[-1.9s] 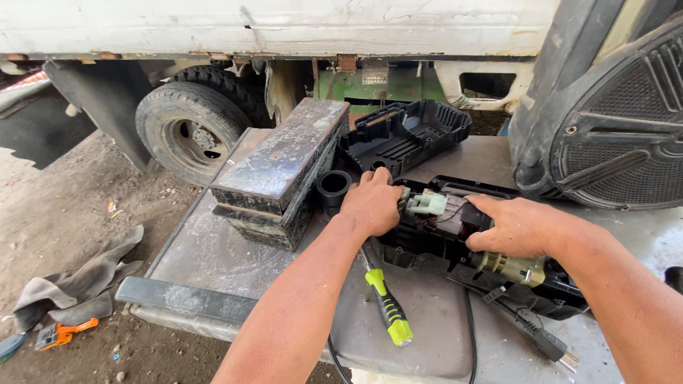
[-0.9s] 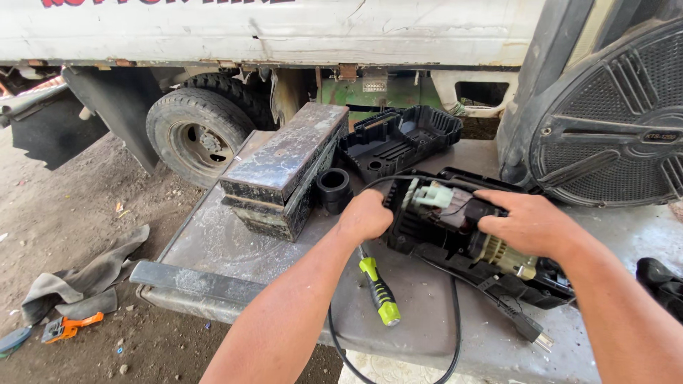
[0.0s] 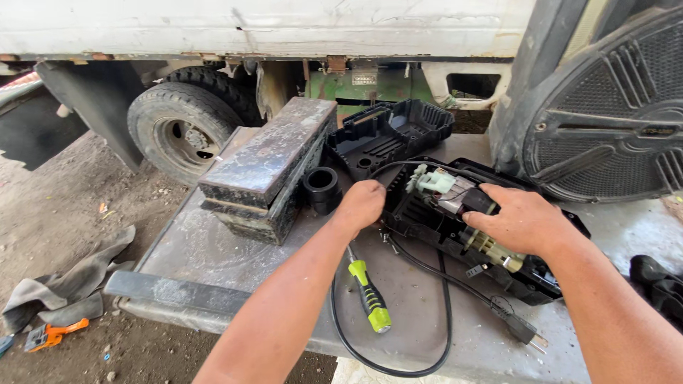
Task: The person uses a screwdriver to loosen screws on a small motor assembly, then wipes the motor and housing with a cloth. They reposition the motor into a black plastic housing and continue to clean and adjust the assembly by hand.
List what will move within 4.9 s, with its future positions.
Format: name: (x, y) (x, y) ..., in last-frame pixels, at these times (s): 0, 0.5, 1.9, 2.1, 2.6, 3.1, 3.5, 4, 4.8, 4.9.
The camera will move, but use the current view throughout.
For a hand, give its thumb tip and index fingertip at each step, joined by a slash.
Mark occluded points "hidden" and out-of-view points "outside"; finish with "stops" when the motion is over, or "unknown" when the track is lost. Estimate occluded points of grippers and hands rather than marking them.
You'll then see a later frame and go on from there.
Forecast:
black power cord with plug: (448, 309) (432, 337) stops
small black and metal part: hidden hidden (386, 228) (384, 228) (383, 226) (377, 217) (374, 214) (368, 206) (373, 209) (374, 209)
left hand: (379, 192)/(383, 199) (376, 229)/(378, 221) (376, 233)/(377, 229) (379, 237)/(380, 229) (378, 232)/(381, 224) (376, 225)/(377, 217) (369, 216)/(372, 212) (367, 210)/(367, 208) (368, 211)/(372, 211) (369, 210)/(372, 212)
right hand: (468, 219)/(485, 185) (463, 220)/(484, 177) (391, 236)/(391, 219) (389, 234)/(386, 223) (389, 233)/(384, 223) (384, 220)/(380, 215) (379, 219)/(377, 213) (373, 210)/(369, 203) (378, 217)/(376, 206) (378, 217)/(376, 206)

